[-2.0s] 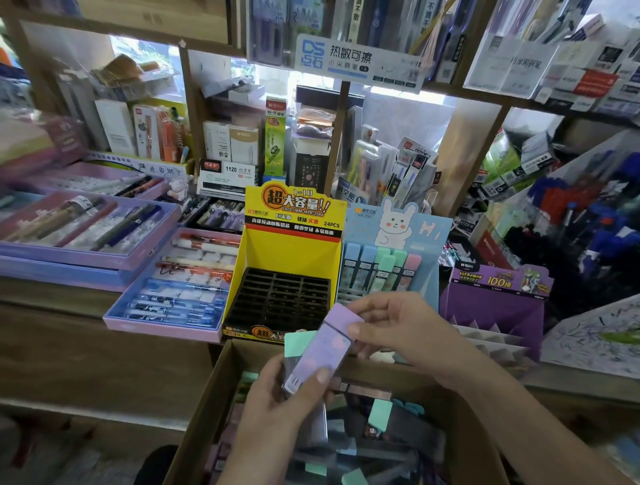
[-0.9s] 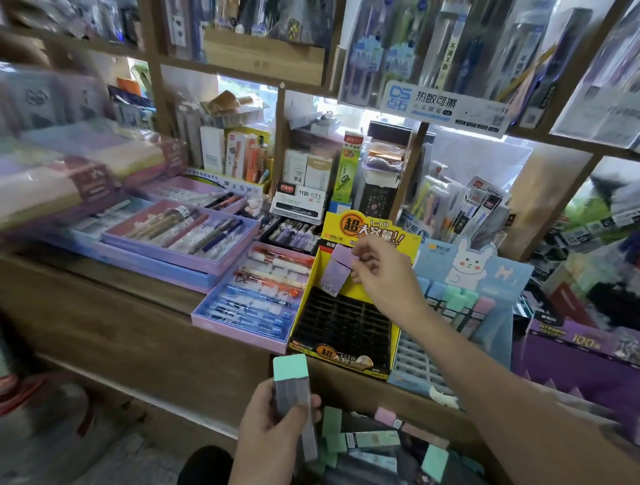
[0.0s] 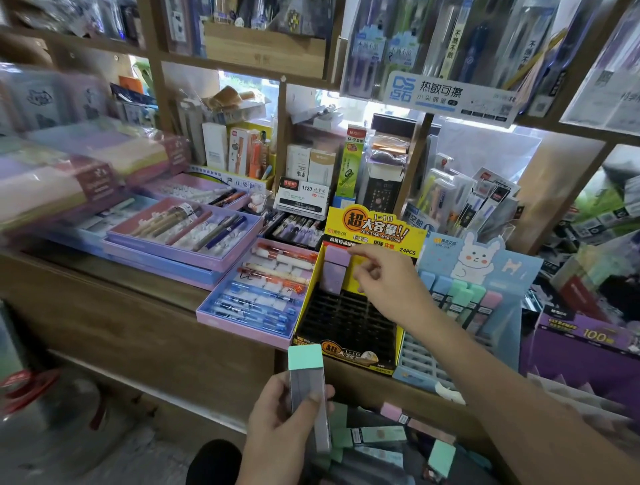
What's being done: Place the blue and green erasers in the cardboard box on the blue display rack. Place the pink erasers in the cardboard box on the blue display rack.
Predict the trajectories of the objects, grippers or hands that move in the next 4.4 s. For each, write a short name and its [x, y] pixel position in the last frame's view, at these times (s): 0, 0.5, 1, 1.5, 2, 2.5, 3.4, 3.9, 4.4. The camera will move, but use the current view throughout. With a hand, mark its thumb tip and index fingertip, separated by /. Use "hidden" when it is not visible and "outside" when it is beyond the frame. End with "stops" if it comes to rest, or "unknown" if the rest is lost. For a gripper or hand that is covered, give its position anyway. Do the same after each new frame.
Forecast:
wide clear case with green cap: [310, 397] [325, 400] [354, 385] [362, 364] [377, 277] [365, 274] [360, 278] stops
left hand: [320, 394]/[315, 378] [341, 406]/[334, 377] [349, 415]/[348, 390] [338, 422]/[335, 409] [369, 468]/[359, 447] [354, 457]/[354, 436] [369, 476]/[357, 451] [368, 471]/[362, 433] [348, 479]/[362, 427]
right hand: [362, 268]/[347, 251] [340, 349]/[334, 354] [374, 333]/[358, 342] [376, 333]/[373, 321] [390, 263]/[394, 255] [377, 261]/[377, 253] [376, 266]/[367, 251] [424, 408]/[416, 405] outside/[377, 416]

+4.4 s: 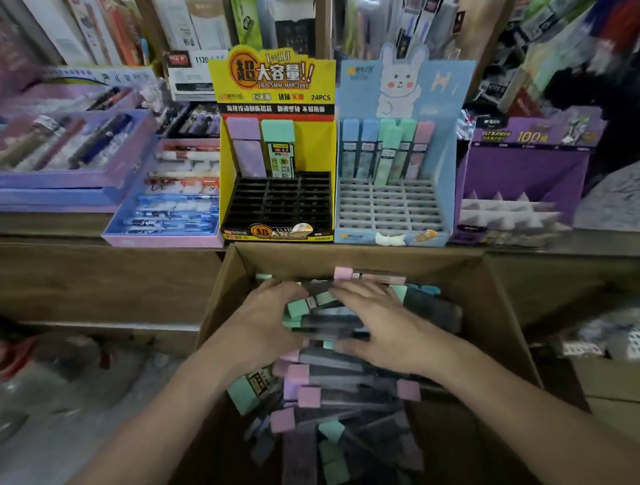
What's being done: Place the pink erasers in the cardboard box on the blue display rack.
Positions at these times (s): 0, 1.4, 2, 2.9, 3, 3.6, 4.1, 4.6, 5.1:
slim green eraser case: hidden [331, 312] [340, 270] [386, 247] [392, 235] [419, 146] [403, 152] [402, 159] [406, 152]
slim green eraser case: hidden [334, 323] [327, 277] [319, 253] [320, 254] [321, 256] [320, 254] [319, 255] [332, 253]
slim green eraser case: hidden [331, 334] [319, 281] [304, 261] [306, 263] [306, 264] [304, 263] [304, 263] [312, 259]
left hand: [305, 338]/[313, 295] [316, 313]/[315, 310] [340, 277]/[347, 281] [325, 262]/[332, 256] [324, 263]/[334, 255] [325, 263]/[336, 258] [324, 263]/[334, 256] [323, 263]/[335, 256] [335, 258]/[344, 247]
right hand: [330, 339]/[328, 282] [339, 326]/[329, 310] [334, 302]/[327, 276] [380, 250]/[379, 243] [391, 239]/[385, 237] [422, 154]/[417, 146] [413, 155]/[406, 160] [424, 164]/[414, 173] [379, 220]/[372, 228]

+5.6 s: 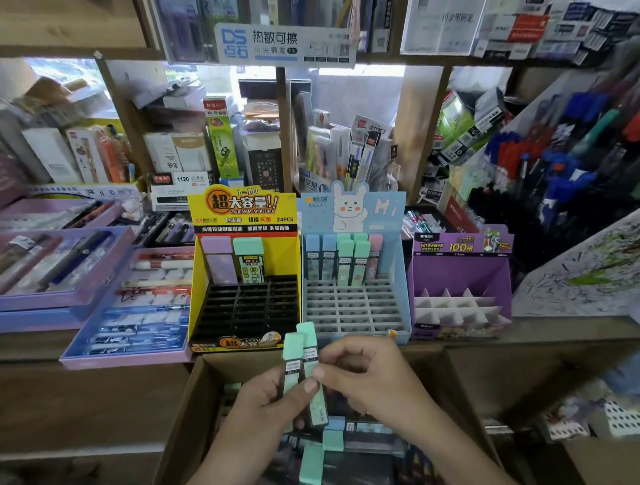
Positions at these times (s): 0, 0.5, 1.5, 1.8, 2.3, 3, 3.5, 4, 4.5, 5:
slim green eraser case: [312, 373] [366, 266] [345, 269] stops
slim green eraser case: [292, 378] [276, 376] [285, 375] [287, 373] [310, 318] [354, 267] [358, 270] stops
left hand: [315, 380]/[323, 368] [283, 362]/[294, 362] [288, 366]/[301, 365] [293, 366]/[302, 357] [318, 323]/[327, 313] [358, 271]/[357, 271] [362, 273]/[354, 273] [364, 268]/[354, 264] [342, 294]/[337, 290] [291, 484]/[294, 453]
right hand: [314, 367]/[320, 363] [368, 273]/[369, 266] [351, 272]/[351, 273] [362, 286]/[358, 281] [374, 401]/[380, 403] [382, 402]/[384, 405] [382, 402]/[384, 403] [382, 404]/[387, 408] [380, 395]/[381, 392] [349, 442]/[343, 431]

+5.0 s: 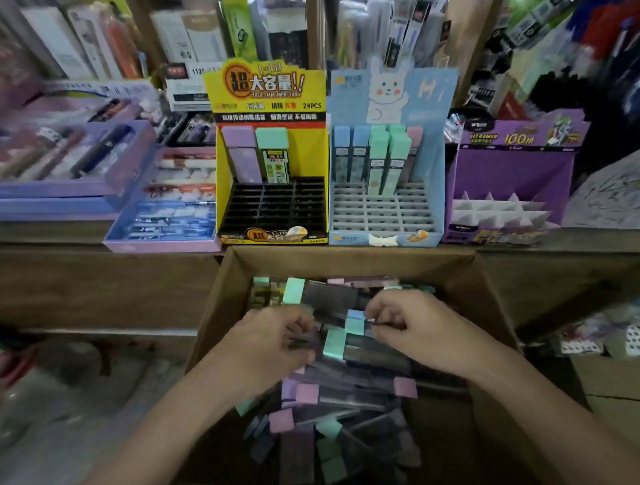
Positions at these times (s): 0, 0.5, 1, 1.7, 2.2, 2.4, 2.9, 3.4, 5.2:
slim pink eraser case: hidden hidden hidden [327, 385] [331, 336] [322, 301] [340, 265] [353, 279] [427, 141]
slim pink eraser case: hidden hidden hidden [334, 407] [338, 370] [330, 347] [330, 309] [318, 297] [317, 281]
slim pink eraser case: hidden hidden hidden [327, 395] [325, 342] [319, 310] [334, 275] [333, 273] [331, 284]
slim pink eraser case: hidden hidden hidden [324, 400] [317, 342] [312, 310] [324, 270] stops
left hand: [316, 355]/[318, 332] [299, 384]/[311, 357] [300, 397]/[316, 360] [309, 412]/[324, 377] [316, 346]/[316, 320] [342, 325]/[348, 323] [346, 279]/[361, 276] [351, 285]/[363, 273] [330, 284]/[333, 276]
right hand: [369, 328]/[365, 319] [345, 401]/[332, 359] [339, 418]/[331, 366] [337, 411]/[329, 380] [334, 373]/[335, 359] [326, 353]/[334, 341] [351, 279]/[354, 306] [367, 265]/[365, 249] [432, 122]/[431, 121]

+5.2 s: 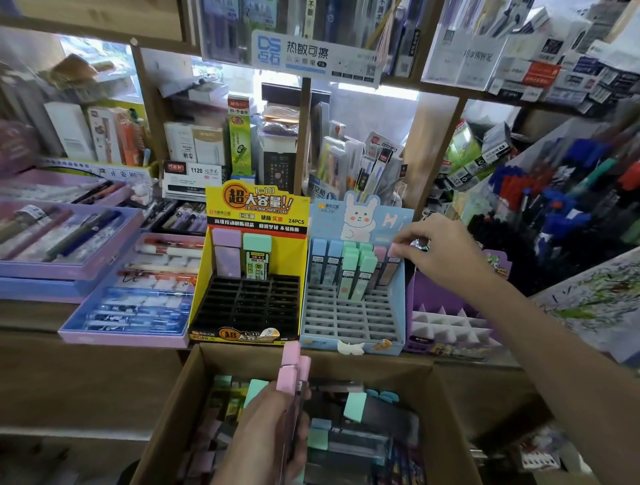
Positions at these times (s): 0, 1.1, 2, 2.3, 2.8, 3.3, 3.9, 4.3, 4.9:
slim pink eraser case: [286, 390] [308, 388] [388, 282] [394, 265] [391, 272] [378, 273] stops
slim pink eraser case: [300, 395] [303, 373] [299, 392] [299, 395] [301, 396] [301, 397] [306, 385] [315, 380] [396, 272]
slim pink eraser case: [289, 378] [291, 381] [287, 382] [287, 384] [289, 384] [290, 386] [295, 385] [293, 388] [293, 392]
left hand: [298, 394]/[303, 388] [313, 389]/[316, 363] [295, 377]/[306, 407] [293, 373]/[317, 401] [294, 373]/[315, 399] [294, 373]/[316, 400] [310, 385]/[316, 392] [319, 397]/[314, 389] [301, 385]/[309, 395]
right hand: [394, 247]/[394, 246] [354, 294]/[349, 292] [403, 259]/[405, 249] [405, 245]/[408, 238] [392, 257]/[395, 253] [380, 254]/[386, 255] [345, 287]/[341, 286] [319, 344]/[320, 343] [401, 258]/[403, 249]

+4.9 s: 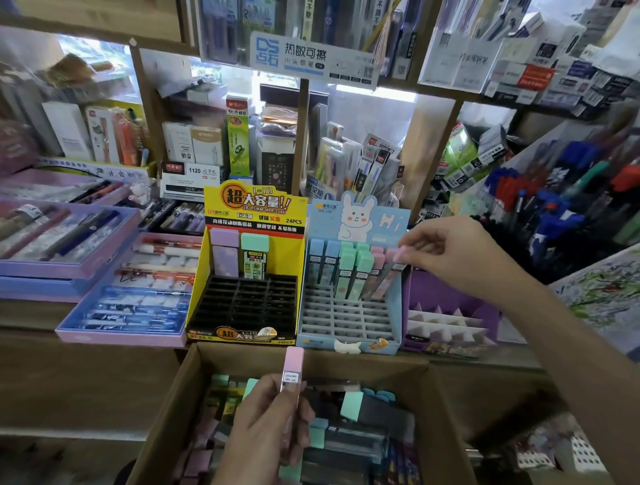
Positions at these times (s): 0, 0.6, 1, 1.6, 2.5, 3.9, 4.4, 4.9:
slim pink eraser case: [290, 390] [291, 392] [290, 391] [287, 386] [358, 291] hidden hidden hidden
left hand: [298, 383]/[306, 393] [300, 385]/[310, 397] [299, 384]/[308, 393] [293, 381]/[301, 388] [362, 288]/[360, 297] [383, 291]/[385, 284] [329, 368]/[334, 365] [258, 475]/[262, 428]
right hand: [397, 257]/[399, 249] [396, 258]/[394, 262] [394, 255]/[393, 260] [366, 333]/[361, 333] [357, 445]/[370, 456] [364, 446]/[368, 453] [355, 434]/[359, 443] [334, 451]/[330, 408]

